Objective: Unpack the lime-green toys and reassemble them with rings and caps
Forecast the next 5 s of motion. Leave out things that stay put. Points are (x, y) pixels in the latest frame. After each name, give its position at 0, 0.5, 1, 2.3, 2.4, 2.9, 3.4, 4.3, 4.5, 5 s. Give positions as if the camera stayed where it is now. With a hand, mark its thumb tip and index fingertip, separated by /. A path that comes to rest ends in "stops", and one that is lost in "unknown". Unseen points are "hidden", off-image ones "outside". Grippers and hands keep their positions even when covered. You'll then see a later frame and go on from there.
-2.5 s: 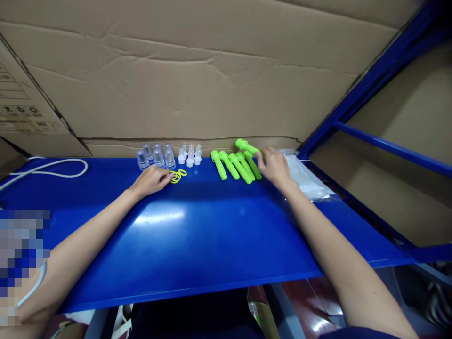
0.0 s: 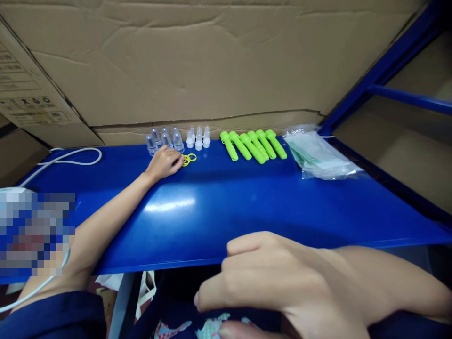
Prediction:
lime-green toy handle: (230, 146) (230, 146) (230, 146) (214, 152) (217, 154) (220, 168) (223, 169) stops
small yellow ring: hidden hidden hidden (199, 138) (201, 141) (205, 149) hidden hidden hidden hidden
left hand: (184, 157)/(179, 165) (184, 157)/(178, 164) (183, 157)/(177, 165) (202, 133)/(200, 139) (205, 139)/(202, 142) (214, 154)/(207, 149) (207, 149)/(205, 151) stops
right hand: (204, 330)/(188, 304) (181, 315)/(168, 268) (202, 226)/(176, 218) (214, 157)/(211, 140) (214, 159)/(211, 142) (209, 161)/(210, 143) (210, 161)/(210, 146) (209, 164)/(206, 154) (208, 165)/(210, 154) (207, 163)/(212, 154)

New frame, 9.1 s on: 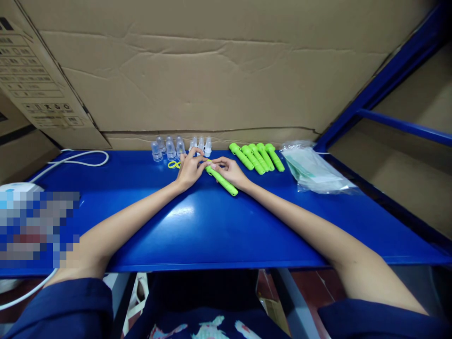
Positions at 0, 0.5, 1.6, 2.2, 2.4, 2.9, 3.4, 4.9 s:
lime-green toy handle: (222, 180) (222, 179) (223, 180) (224, 179) (224, 178) (224, 175) (224, 175) (214, 174)
right hand: (210, 166)/(209, 164) (210, 166)/(209, 162) (211, 165)/(210, 162) (212, 164)/(212, 161) (213, 163)/(214, 160) (217, 160)/(218, 157) (217, 160)/(219, 158) (214, 164)/(213, 154)

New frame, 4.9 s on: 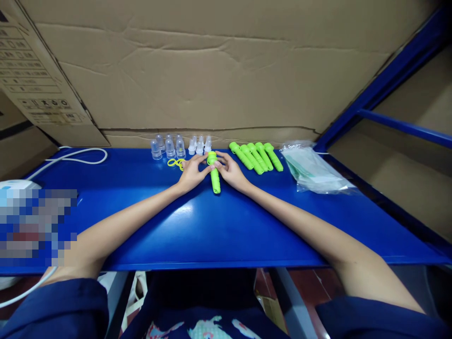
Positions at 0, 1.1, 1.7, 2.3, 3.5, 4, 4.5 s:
left hand: (214, 166)/(212, 155) (215, 166)/(211, 155) (215, 164)/(208, 162) (208, 161)/(205, 155) (210, 161)/(207, 159) (207, 160)/(208, 154) (205, 159)/(205, 157)
right hand: (214, 163)/(212, 153) (214, 161)/(217, 155) (214, 163)/(217, 160) (212, 165)/(215, 155) (208, 167)/(210, 165) (211, 169)/(205, 158) (208, 171)/(206, 156)

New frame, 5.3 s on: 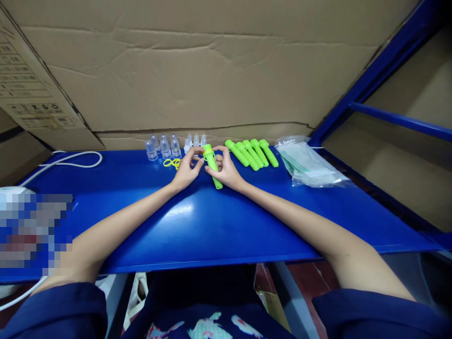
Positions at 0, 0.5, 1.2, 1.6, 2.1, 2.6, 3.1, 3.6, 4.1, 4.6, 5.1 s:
lime-green toy handle: (213, 167) (215, 173) (213, 163) (218, 162) (214, 161) (215, 153) stops
lime-green toy handle: (237, 153) (237, 153) (237, 153) (237, 153) (237, 153) (237, 153) (237, 152) (211, 151) (200, 160) stops
small yellow ring: hidden hidden hidden hidden hidden hidden (183, 158) (180, 149) (186, 150) (185, 151) (186, 147)
left hand: (204, 160)/(204, 152) (204, 164)/(208, 156) (200, 167)/(207, 156) (196, 158)/(201, 153) (169, 163)/(168, 163) (177, 165)/(173, 165) (180, 157)/(179, 157) (184, 151)/(178, 152) (189, 155)/(185, 152) (190, 161)/(186, 155) (188, 156)/(188, 149)
right hand: (205, 169)/(212, 152) (207, 171)/(214, 157) (211, 166)/(214, 150) (221, 154)/(219, 151) (213, 172)/(212, 166) (223, 168)/(212, 162) (235, 157)/(238, 152) (217, 159)/(215, 147) (210, 169)/(206, 156) (209, 169)/(205, 157) (206, 170)/(203, 160)

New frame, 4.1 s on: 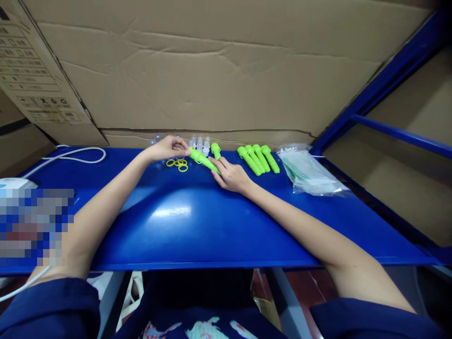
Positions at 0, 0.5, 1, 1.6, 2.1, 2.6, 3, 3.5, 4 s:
lime-green toy handle: (205, 161) (204, 162) (205, 162) (211, 178) (218, 183) stops
small yellow ring: (190, 151) (190, 152) (191, 148) (198, 159) (206, 163) (210, 162) stops
left hand: (193, 156)/(189, 152) (194, 161)/(190, 156) (192, 156)/(192, 150) (199, 166)/(199, 162) (206, 168)/(207, 167) (209, 164)/(208, 164) (210, 163)/(207, 163) (207, 165)/(208, 166) (209, 168)/(211, 166)
right hand: (212, 171)/(209, 158) (212, 171)/(209, 159) (209, 172)/(206, 162) (206, 172)/(211, 172) (206, 169)/(206, 161) (209, 166)/(212, 162) (210, 165)/(213, 162) stops

